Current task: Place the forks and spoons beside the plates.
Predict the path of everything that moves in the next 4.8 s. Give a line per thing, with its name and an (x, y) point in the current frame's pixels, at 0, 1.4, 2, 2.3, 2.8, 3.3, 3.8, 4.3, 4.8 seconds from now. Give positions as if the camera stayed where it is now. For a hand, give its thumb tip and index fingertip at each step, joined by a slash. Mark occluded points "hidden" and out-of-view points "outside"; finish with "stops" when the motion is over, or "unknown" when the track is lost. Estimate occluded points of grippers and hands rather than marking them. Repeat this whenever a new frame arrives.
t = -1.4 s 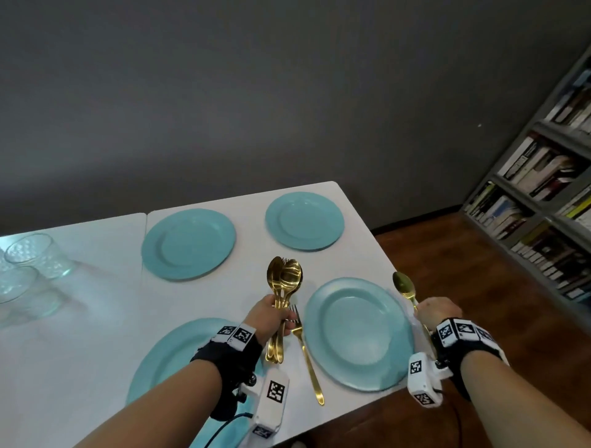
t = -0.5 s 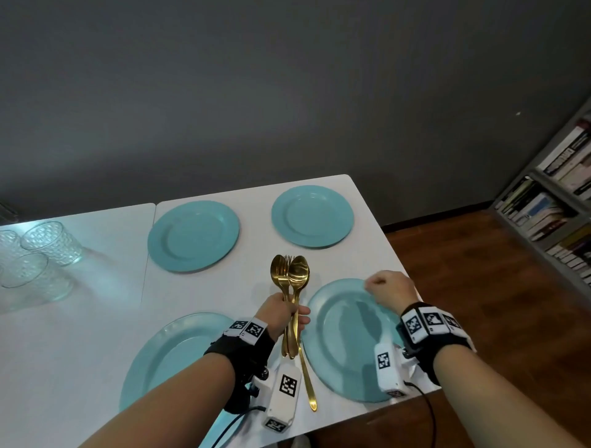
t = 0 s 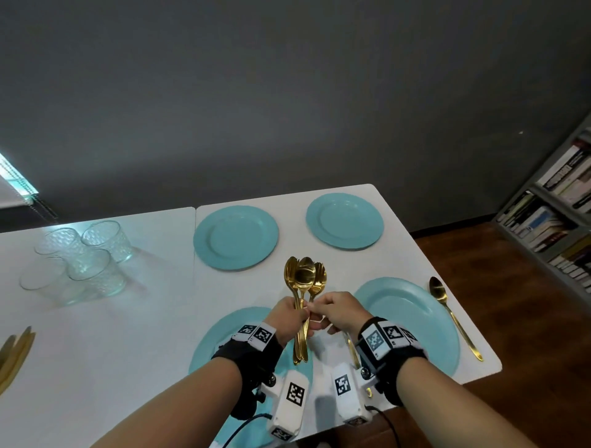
bunch of gold forks and spoons: (302, 300) (234, 324) (238, 332) (236, 337) (201, 345) (85, 353) (87, 355) (104, 351) (113, 344)
gold fork: hidden hidden hidden hidden (220, 334) (153, 394) (166, 392) (177, 397) (169, 375)
left hand: (309, 308)/(319, 313) (238, 333)/(241, 327) (244, 336)/(248, 331) (244, 343)/(246, 337) (210, 353)/(214, 351) (93, 363)/(96, 359) (94, 364)/(94, 362) (110, 361)/(112, 358) (117, 349)/(125, 346)
right hand: (305, 302)/(309, 310) (310, 342)/(319, 350) (305, 350)/(309, 355) (315, 343)/(315, 356) (209, 344)/(214, 355) (147, 388)/(147, 397) (159, 386)/(181, 380) (170, 391)/(190, 386) (157, 361)/(167, 363)

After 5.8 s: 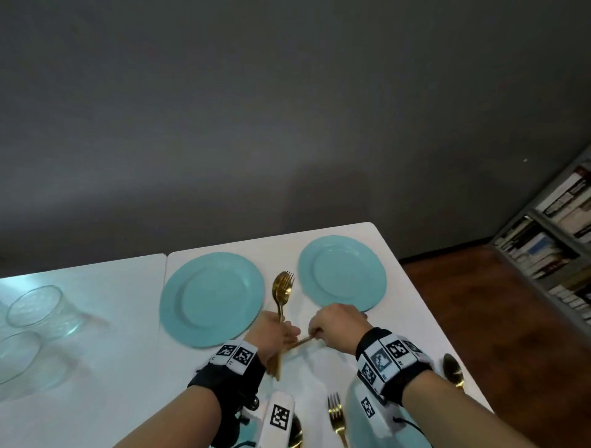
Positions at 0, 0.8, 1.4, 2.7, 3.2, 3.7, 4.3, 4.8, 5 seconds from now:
bunch of gold forks and spoons: (280, 317) (295, 264) (287, 268) (241, 269) (240, 276) (245, 279) (259, 274) (284, 268) (285, 267)
gold spoon: (305, 341) (387, 263) (377, 252) (380, 257) (380, 257) (380, 257) (380, 257) (377, 245) (377, 244)
gold fork: hidden hidden hidden (294, 281) (293, 271) (297, 268) stops
left hand: (290, 327)/(291, 330) (299, 263)/(302, 268) (287, 272)/(293, 270) (244, 275)/(247, 269) (249, 283)/(249, 278) (249, 285)/(251, 281) (262, 278)/(264, 274) (287, 271)/(289, 269) (287, 270)/(289, 268)
right hand: (320, 331)/(310, 333) (384, 271)/(397, 275) (379, 251)/(392, 261) (292, 285)/(300, 286) (300, 276)/(300, 278) (304, 274)/(304, 274) (334, 250)/(338, 251) (384, 259)/(390, 265) (383, 256)/(392, 260)

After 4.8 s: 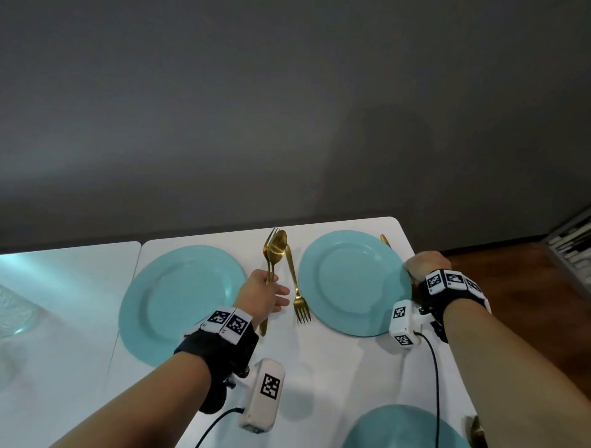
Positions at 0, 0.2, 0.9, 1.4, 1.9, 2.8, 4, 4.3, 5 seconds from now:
bunch of gold forks and spoons: (271, 275) (272, 274) (276, 266) (274, 269) (241, 308) hidden hidden hidden hidden
gold spoon: (397, 256) (397, 254) (394, 248) (401, 258) (408, 267) stops
gold spoon: hidden hidden hidden hidden (254, 308) (260, 304) (248, 289) stops
gold fork: hidden hidden hidden hidden hidden (131, 301) (139, 317) (91, 363) (79, 346)
left hand: (274, 280)/(278, 277) (274, 279)/(278, 275) (278, 270)/(283, 267) (275, 273)/(280, 271) (236, 319)/(257, 324) (120, 321)/(136, 311) (122, 330)/(139, 316) (81, 370)/(98, 322) outside
right hand: (406, 268)/(414, 276) (405, 264)/(417, 269) (384, 237)/(404, 248) (369, 225)/(373, 226) (251, 306)/(243, 299) (252, 313)/(272, 315) (157, 294)/(160, 286) (83, 364)/(88, 360) (95, 340)/(85, 349)

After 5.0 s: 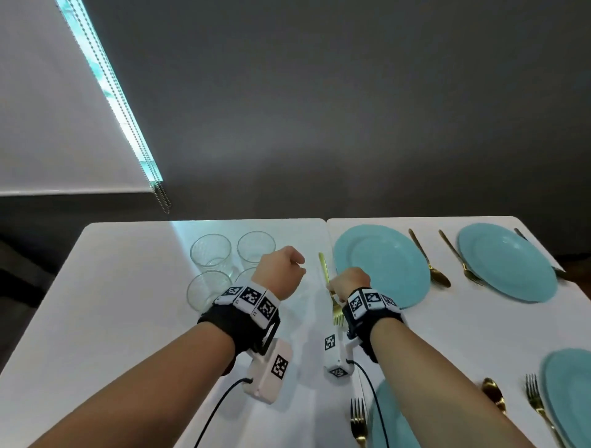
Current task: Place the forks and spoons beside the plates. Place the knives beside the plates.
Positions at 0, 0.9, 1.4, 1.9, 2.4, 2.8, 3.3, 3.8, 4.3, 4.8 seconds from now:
gold fork: (330, 287) (326, 262) stops
bunch of gold knives: (169, 377) (169, 377) (169, 377) (169, 377) (170, 387) (170, 395) (176, 396) (183, 397) (201, 420) (245, 431)
left hand: (300, 263)/(301, 258) (295, 248)/(300, 248) (300, 254)/(304, 252) (320, 300)/(325, 297) (186, 426)/(166, 399) (160, 444)/(145, 440) (148, 434)/(162, 426) (157, 437)/(165, 423) (189, 439)/(189, 443) (239, 435)/outside
right hand: (333, 286)/(340, 289) (329, 261)/(334, 263) (330, 257)/(341, 264) (341, 283)/(355, 288) (274, 407)/(283, 415) (256, 440)/outside (247, 447)/outside outside outside/(230, 447) (244, 447)/(239, 427)

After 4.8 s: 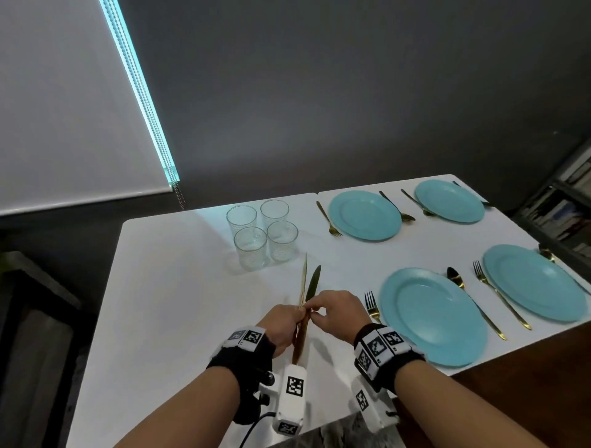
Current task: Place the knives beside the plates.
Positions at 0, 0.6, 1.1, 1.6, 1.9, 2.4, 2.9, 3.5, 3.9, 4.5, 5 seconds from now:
bunch of gold knives: (302, 312) (348, 269) (354, 228) (343, 223) (347, 223) (351, 225) (351, 228) (347, 232) (311, 227) (290, 213) (287, 213)
gold knife: hidden (366, 260) (430, 201) (416, 208) (411, 205) (410, 202) (415, 209) stops
gold knife: hidden hidden hidden hidden hidden hidden hidden (363, 228) (345, 226) (318, 235) (317, 221)
left hand: (300, 310)/(311, 323) (355, 261)/(368, 266) (369, 211)/(381, 213) (361, 202)/(367, 205) (366, 202)/(371, 204) (369, 205)/(373, 206) (369, 211)/(374, 213) (359, 227)/(372, 226) (324, 214)/(328, 211) (298, 198)/(298, 196) (292, 198)/(294, 195)
right hand: (308, 308)/(300, 303) (374, 261)/(370, 270) (430, 193)/(428, 200) (417, 209)/(423, 209) (415, 204)/(419, 205) (414, 202)/(418, 204) (386, 198)/(379, 198) (367, 223)/(370, 230) (352, 218)/(349, 223) (323, 227)/(325, 229) (316, 209)/(322, 220)

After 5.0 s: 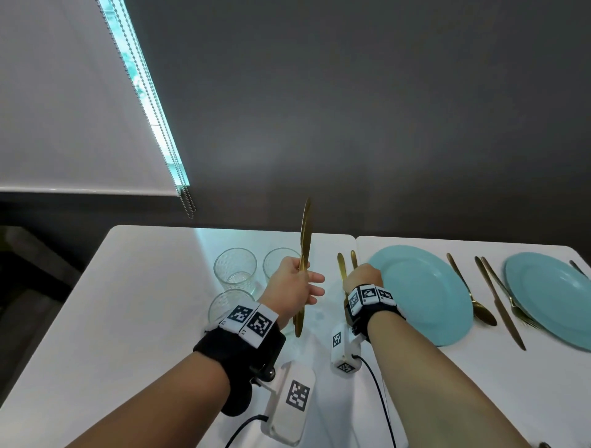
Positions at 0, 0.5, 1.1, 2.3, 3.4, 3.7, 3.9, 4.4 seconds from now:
bunch of gold knives: (303, 266) (303, 268) (374, 312) hidden hidden hidden hidden hidden
gold knife: hidden hidden (383, 324) outside outside stops
gold knife: hidden hidden hidden (530, 427) outside outside outside outside
left hand: (305, 269)/(310, 262) (304, 271)/(309, 265) (378, 321)/(382, 319) (541, 446)/(535, 435) outside outside outside/(352, 437) outside
right hand: (346, 269)/(351, 284) (353, 264)/(354, 280) (379, 335)/(380, 333) outside outside outside outside outside

